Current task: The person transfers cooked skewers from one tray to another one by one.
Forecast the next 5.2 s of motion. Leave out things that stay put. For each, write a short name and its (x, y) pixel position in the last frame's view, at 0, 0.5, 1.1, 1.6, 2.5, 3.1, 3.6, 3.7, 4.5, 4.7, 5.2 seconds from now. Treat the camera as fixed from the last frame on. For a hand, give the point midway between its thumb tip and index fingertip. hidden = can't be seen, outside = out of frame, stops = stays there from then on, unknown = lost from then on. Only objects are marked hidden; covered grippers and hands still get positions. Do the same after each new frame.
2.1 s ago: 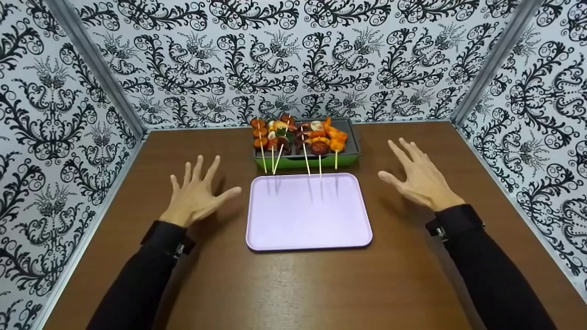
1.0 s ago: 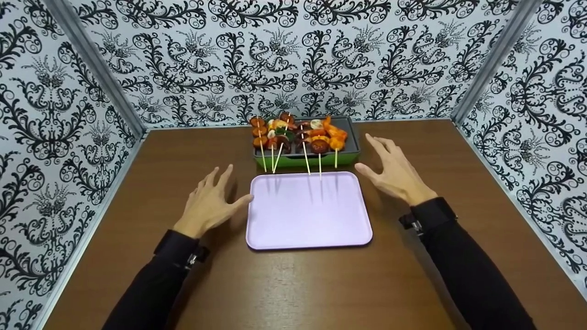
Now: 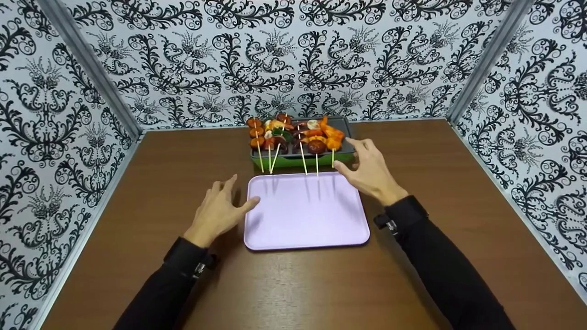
orange chicken wing skewer: (334, 139) (334, 139) (334, 139) (333, 140) (334, 139) (338, 137) (345, 143) (346, 146) (350, 171) (352, 176) (350, 194)
left hand: (248, 189) (253, 191) (251, 198) (249, 200) stops
right hand: (342, 154) (335, 154) (333, 157) (333, 162) (335, 164) (339, 164) (347, 175) (349, 178) (354, 207) (357, 213) (357, 232)

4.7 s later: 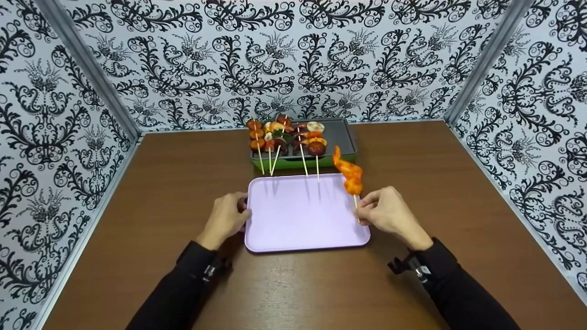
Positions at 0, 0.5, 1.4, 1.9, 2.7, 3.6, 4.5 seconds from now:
orange chicken wing skewer: (352, 178) (351, 196) (352, 211) stops
right hand: (358, 215) (358, 234) (362, 249) (360, 249) (366, 231) (336, 169) (315, 160)

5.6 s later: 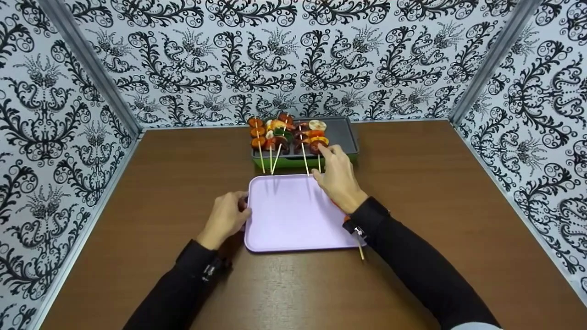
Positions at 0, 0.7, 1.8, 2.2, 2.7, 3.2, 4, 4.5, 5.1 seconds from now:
mushroom, pepper and lotus root skewer: (317, 146) (318, 147) (321, 145) (323, 145) (328, 146) (329, 152) (334, 170) (334, 184) (333, 196)
right hand: (317, 159) (321, 167) (323, 170) (327, 171) (331, 172) (334, 182) (339, 202) (341, 218) (342, 232)

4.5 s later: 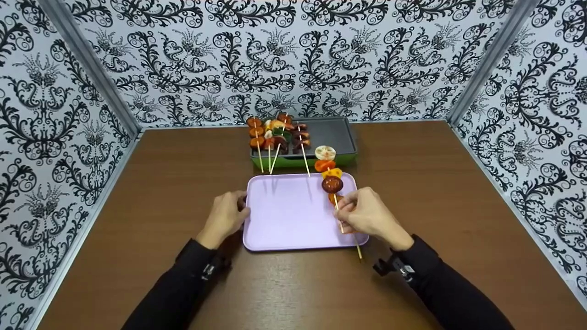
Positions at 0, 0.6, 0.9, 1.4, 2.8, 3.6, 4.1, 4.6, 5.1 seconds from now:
mushroom, pepper and lotus root skewer: (332, 183) (331, 195) (329, 200) (327, 211) (329, 217) stops
right hand: (339, 217) (340, 231) (339, 236) (336, 246) (337, 251) (333, 251) (335, 245) (340, 235) (359, 209)

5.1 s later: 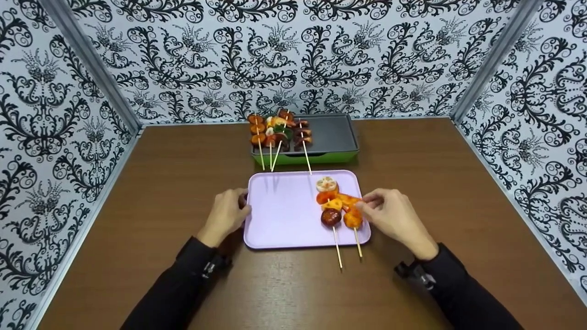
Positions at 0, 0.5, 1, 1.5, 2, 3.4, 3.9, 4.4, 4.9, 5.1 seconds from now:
left hand: (250, 200) (249, 200) (250, 200) (249, 200) (249, 195) (262, 156) (264, 158) (261, 160) (257, 166) (259, 172)
right hand: (361, 207) (368, 193) (356, 186) stops

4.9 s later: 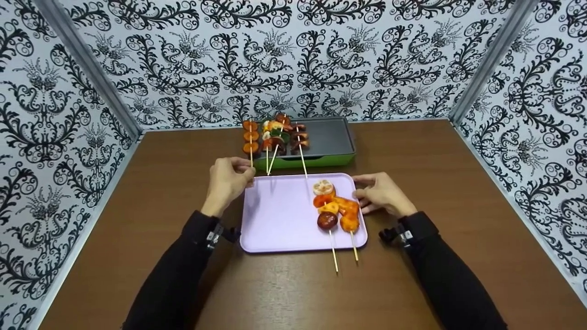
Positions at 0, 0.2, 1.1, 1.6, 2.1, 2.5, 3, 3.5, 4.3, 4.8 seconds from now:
skewer of three round orange slices: (250, 147) (252, 151) (267, 173) (277, 191) (290, 206) (299, 212) (304, 213) stops
left hand: (253, 170) (254, 176) (267, 204) (278, 223) (290, 236) (298, 241) (308, 244) (312, 245) (310, 240) (295, 214)

